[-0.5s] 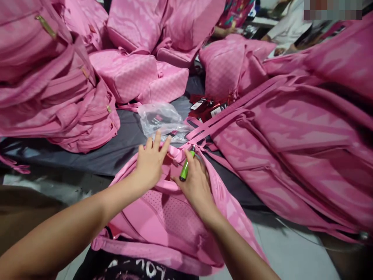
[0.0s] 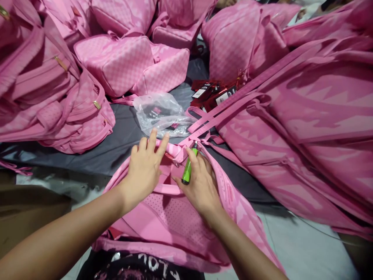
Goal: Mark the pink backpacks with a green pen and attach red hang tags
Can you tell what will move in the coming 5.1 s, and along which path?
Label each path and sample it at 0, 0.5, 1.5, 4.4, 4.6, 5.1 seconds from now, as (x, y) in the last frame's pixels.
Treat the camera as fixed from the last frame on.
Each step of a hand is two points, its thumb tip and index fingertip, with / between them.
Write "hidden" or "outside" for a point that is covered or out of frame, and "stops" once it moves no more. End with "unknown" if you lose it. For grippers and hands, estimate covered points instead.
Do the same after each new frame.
left hand: (158, 167)/(167, 135) (158, 166)/(163, 134) (150, 164)/(150, 131) unknown

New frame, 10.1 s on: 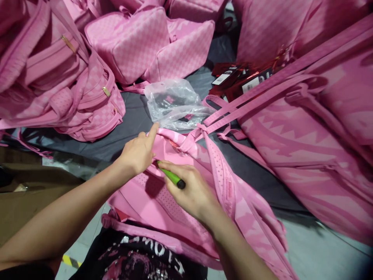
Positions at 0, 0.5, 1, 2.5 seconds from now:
pink backpack: (189, 204) (183, 205) (177, 203) (189, 200)
green pen: (170, 175) (197, 185) (205, 187) (190, 185)
left hand: (152, 153)/(157, 125) (156, 151)/(172, 122) (183, 166)/(215, 146) (182, 163)/(208, 134)
right hand: (169, 178)/(159, 167) (192, 186)/(180, 176) (199, 189)/(186, 177) (201, 189)/(185, 171)

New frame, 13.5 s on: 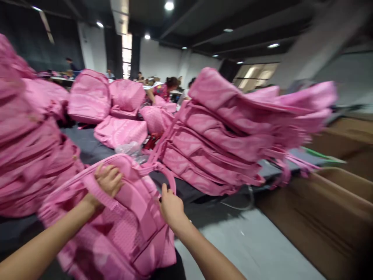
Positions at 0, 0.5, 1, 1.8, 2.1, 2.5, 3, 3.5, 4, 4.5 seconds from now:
pink backpack: (111, 222) (117, 202) (121, 187) (116, 206) (114, 207) (114, 205) (115, 206) (120, 212) (124, 213) (125, 213)
green pen: (161, 200) hidden hidden (157, 190) (156, 187) (154, 187) (156, 184) (152, 183) stops

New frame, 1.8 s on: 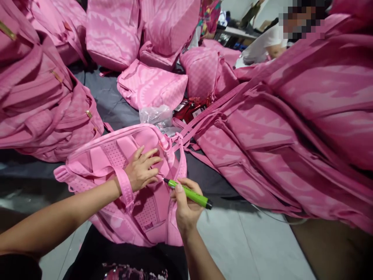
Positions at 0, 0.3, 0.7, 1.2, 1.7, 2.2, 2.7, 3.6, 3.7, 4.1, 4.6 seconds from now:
pink backpack: (131, 187) (128, 187) (128, 185) (129, 187) (134, 195) (139, 197) (140, 203) (149, 217) (153, 216) (157, 212) (155, 208)
green pen: (189, 194) (188, 187) (184, 183) (187, 179) (183, 177) (186, 174) (190, 182) (173, 199) (175, 196) (174, 204) (177, 187)
left hand: (159, 178)/(154, 174) (160, 179)/(154, 177) (159, 177)/(154, 176) (160, 177)/(154, 175) (159, 177)/(155, 174) (159, 177)/(156, 172) (162, 178)/(151, 169) (84, 85)/(84, 68) (148, 152)/(159, 127) (151, 177)/(176, 146) (156, 169)/(169, 143)
right hand: (180, 183)/(180, 182) (179, 176)/(179, 180) (174, 175)/(175, 176) (175, 172)/(175, 174) (174, 171)/(173, 174) (175, 169)/(174, 173) (182, 181)/(182, 167) (163, 190)/(159, 181) (164, 189)/(162, 180) (162, 199)/(160, 190) (169, 186)/(165, 178)

